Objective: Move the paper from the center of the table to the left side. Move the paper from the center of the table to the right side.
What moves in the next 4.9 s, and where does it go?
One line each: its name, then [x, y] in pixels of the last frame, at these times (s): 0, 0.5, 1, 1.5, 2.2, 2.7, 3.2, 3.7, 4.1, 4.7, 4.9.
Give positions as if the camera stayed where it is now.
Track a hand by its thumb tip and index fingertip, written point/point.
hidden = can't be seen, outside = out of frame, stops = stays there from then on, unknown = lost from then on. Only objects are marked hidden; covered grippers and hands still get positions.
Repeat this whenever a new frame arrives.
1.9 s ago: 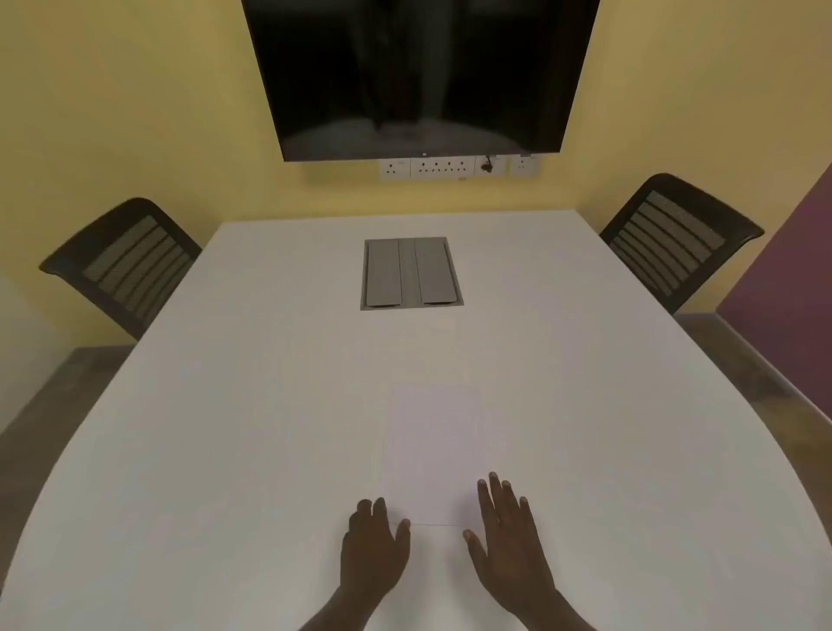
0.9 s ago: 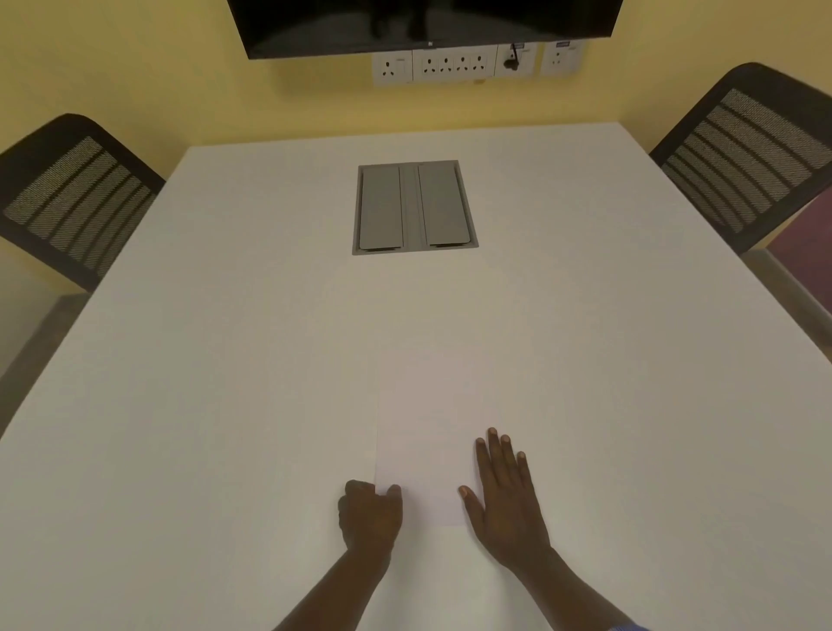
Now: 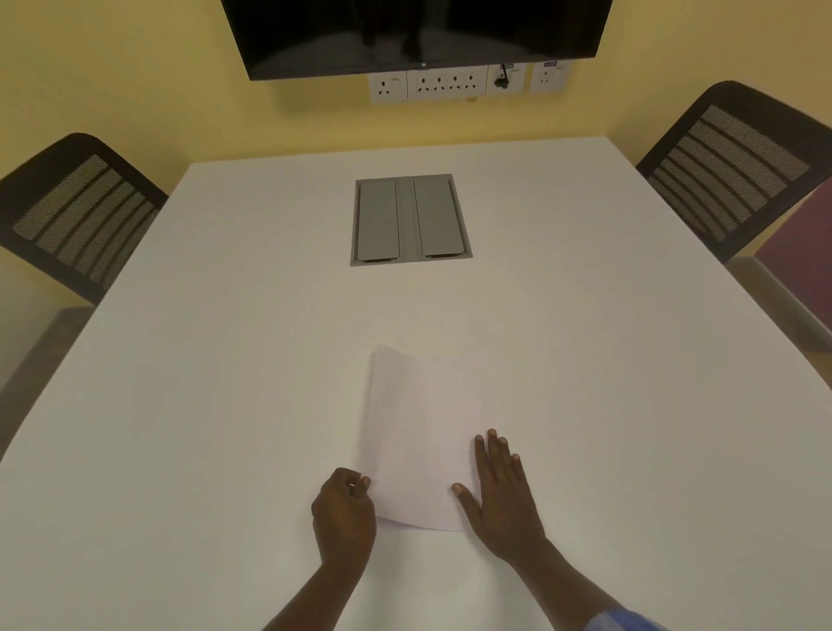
white sheet of paper: [425, 440] [409, 454] [373, 542] [271, 624] outside [152, 625] [157, 629] [135, 630] stops
left hand: [359, 483]/[365, 490] [323, 512]/[329, 524] outside outside outside outside outside outside outside outside/[125, 626] outside/[202, 583]
right hand: [460, 483]/[484, 438] [466, 468]/[494, 456] [445, 559]/[439, 543] outside [278, 607]/[285, 616] [254, 588]/[270, 575] [252, 586]/[274, 567] [245, 587]/[274, 547] [230, 625]/[248, 571] [313, 611]/[341, 554] [371, 606]/[398, 552]

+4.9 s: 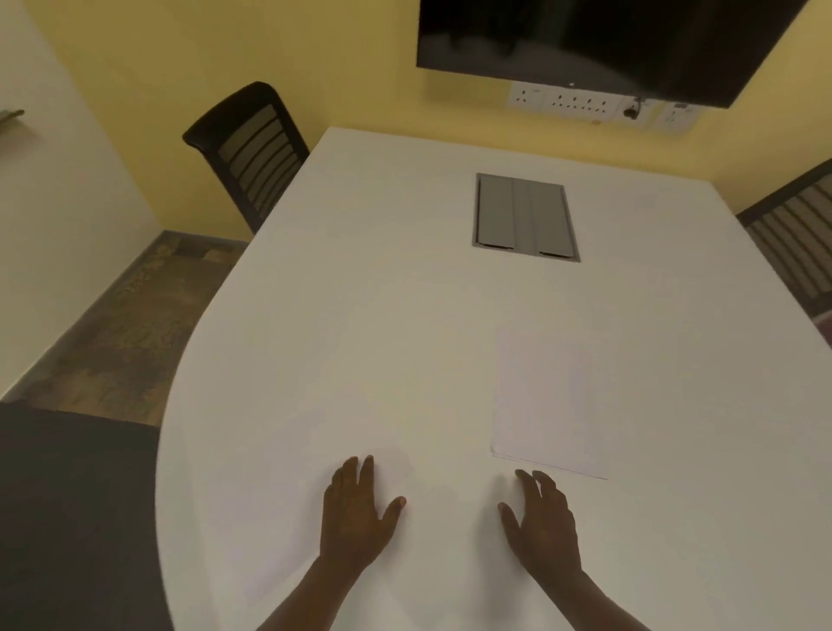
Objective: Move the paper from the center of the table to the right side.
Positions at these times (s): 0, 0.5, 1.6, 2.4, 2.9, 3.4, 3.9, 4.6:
white sheet of paper: [550, 399] [550, 399] [554, 392] [563, 427] [541, 487] outside outside outside
left hand: [402, 495]/[367, 458] [504, 456]/[471, 442] [510, 421]/[514, 423] [513, 391]/[501, 399] [442, 493]/[420, 509] unknown
right hand: [504, 505]/[522, 473] [570, 491]/[585, 464] [591, 468]/[607, 452] [648, 413]/[658, 347] [743, 624]/[728, 607] unknown

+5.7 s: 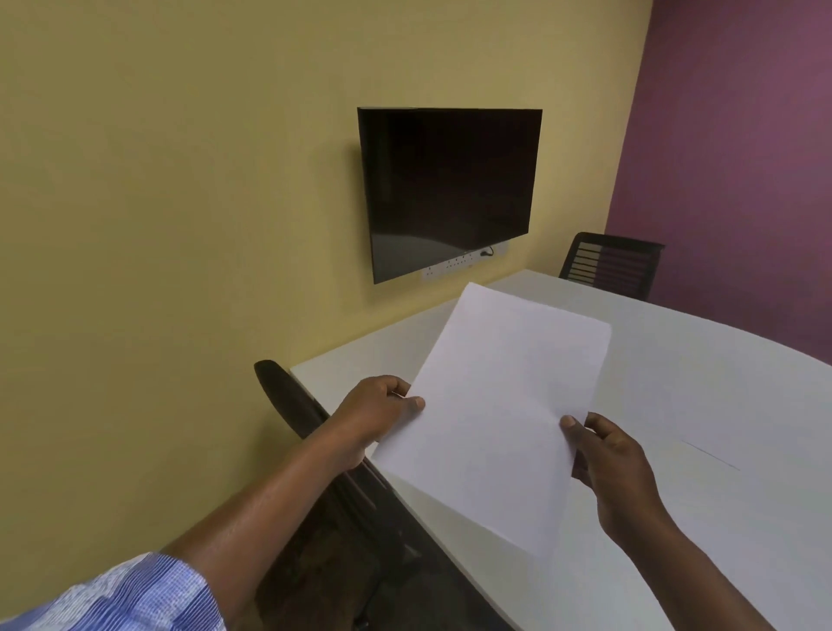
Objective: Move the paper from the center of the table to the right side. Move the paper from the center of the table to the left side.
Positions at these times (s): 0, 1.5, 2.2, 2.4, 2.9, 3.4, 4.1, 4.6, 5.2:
white sheet of paper: [497, 410] [423, 396] [427, 398] [427, 399] [420, 397] stops
left hand: [421, 397]/[419, 404] [375, 398]/[375, 400] [406, 415]/[395, 392] [413, 426]/[401, 402] [413, 422]/[400, 399] [427, 411]/[418, 385] [439, 433]/[426, 390] [514, 480]/[495, 415] outside/[794, 579]
right hand: [565, 420]/[556, 419] [447, 405]/[453, 416] [445, 411]/[446, 422] [451, 403]/[456, 417] [439, 415]/[455, 409] [438, 411]/[458, 403] [444, 435]/[467, 413] [516, 474]/[546, 440] outside

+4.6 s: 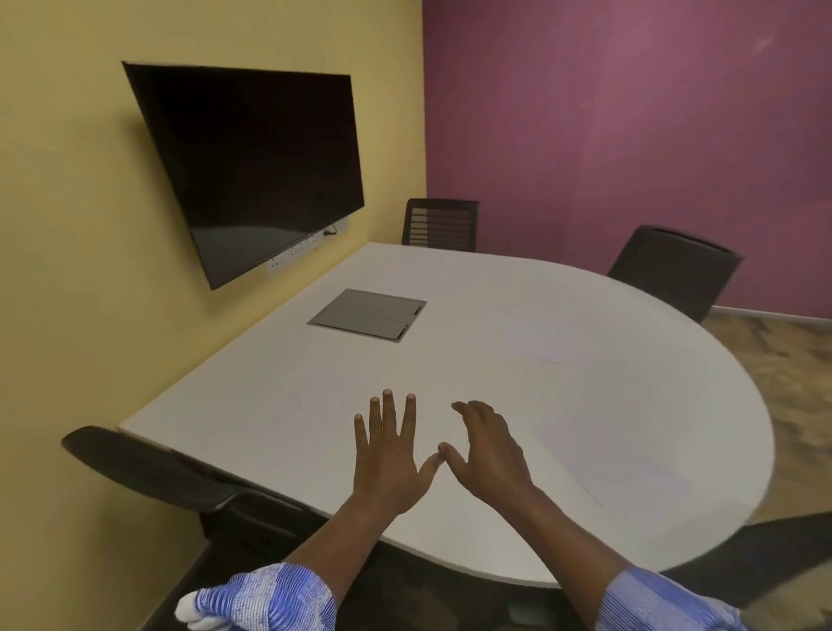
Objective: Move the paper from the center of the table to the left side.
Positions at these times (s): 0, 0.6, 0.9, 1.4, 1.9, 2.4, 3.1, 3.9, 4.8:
white sheet of paper: [546, 336] [546, 336] [546, 336] [546, 336] [546, 336] [546, 336] [546, 336] [546, 336] [529, 338]
left hand: [443, 447]/[407, 393] [720, 515]/[654, 433] outside/[827, 437] outside outside/[797, 333] [821, 322]/[767, 302] [716, 286]/[681, 305] [598, 328]/[578, 344] [554, 341]/[560, 356]
right hand: [443, 441]/[458, 399] [728, 516]/[741, 461] outside outside outside outside [730, 285]/[716, 271] [611, 309]/[591, 304] [581, 335]/[564, 334]

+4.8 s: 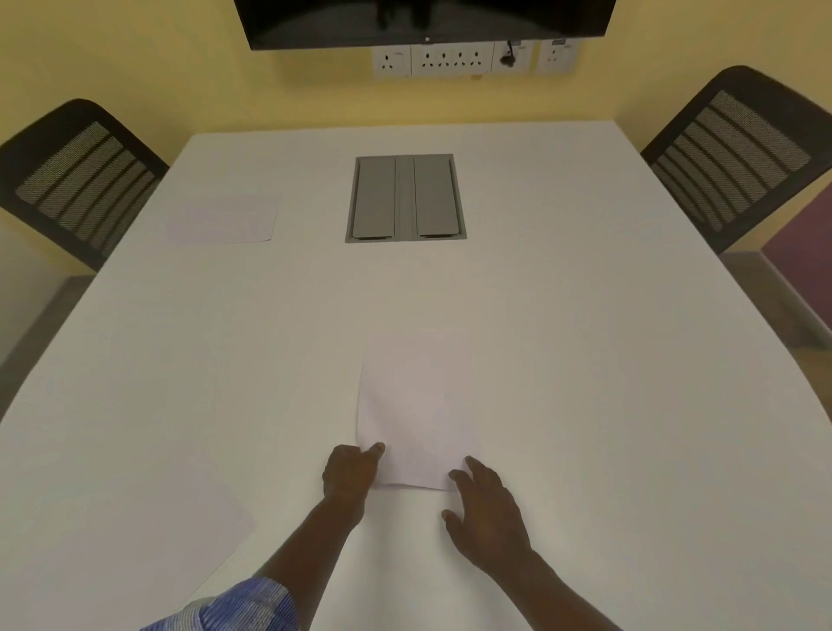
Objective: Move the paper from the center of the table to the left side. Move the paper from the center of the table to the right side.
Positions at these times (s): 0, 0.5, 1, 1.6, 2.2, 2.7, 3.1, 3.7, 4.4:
white sheet of paper: [417, 409] [415, 407] [398, 398] [405, 449] outside hidden hidden hidden outside
left hand: [382, 446]/[365, 470] [366, 444]/[359, 465] [334, 425]/[339, 422] [343, 415]/[352, 425] outside unknown
right hand: [445, 512]/[452, 476] [452, 514]/[463, 467] [443, 483]/[470, 439] [491, 435]/[507, 340] outside unknown

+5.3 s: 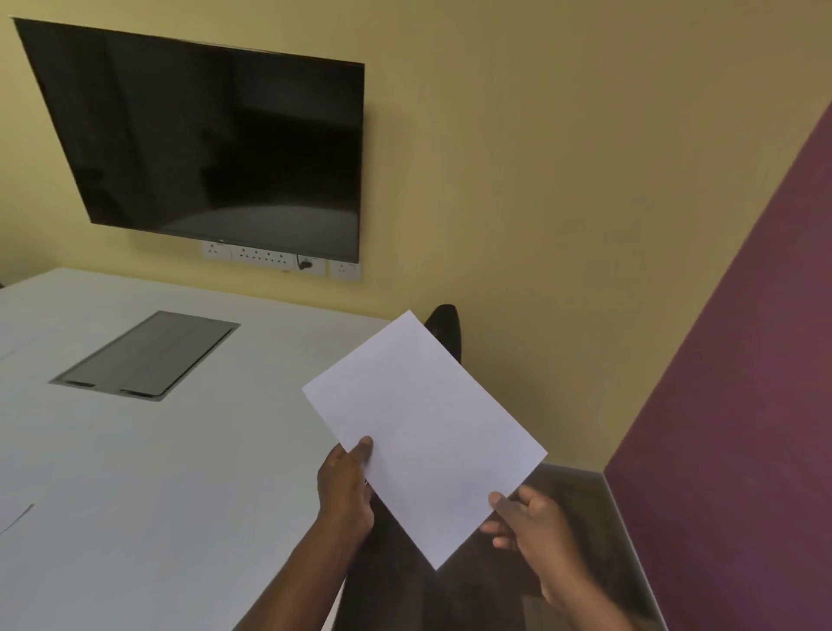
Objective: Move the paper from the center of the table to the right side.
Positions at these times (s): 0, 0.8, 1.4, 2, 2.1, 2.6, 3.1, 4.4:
white sheet of paper: [424, 432] [376, 347] [336, 364] [332, 381] stops
left hand: [372, 442]/[368, 434] [321, 369]/[317, 377] [292, 382]/[291, 384] [295, 389]/[261, 393] [310, 390]/[275, 387] [325, 396]/[289, 393] [325, 388]/[288, 388] [466, 439]/[476, 460]
right hand: [494, 498]/[487, 496] [427, 347]/[429, 353] [379, 366]/[381, 370] [373, 382]/[374, 385] [374, 384]/[375, 387] [363, 386]/[364, 372] [364, 389]/[363, 373] [496, 439]/[492, 434]

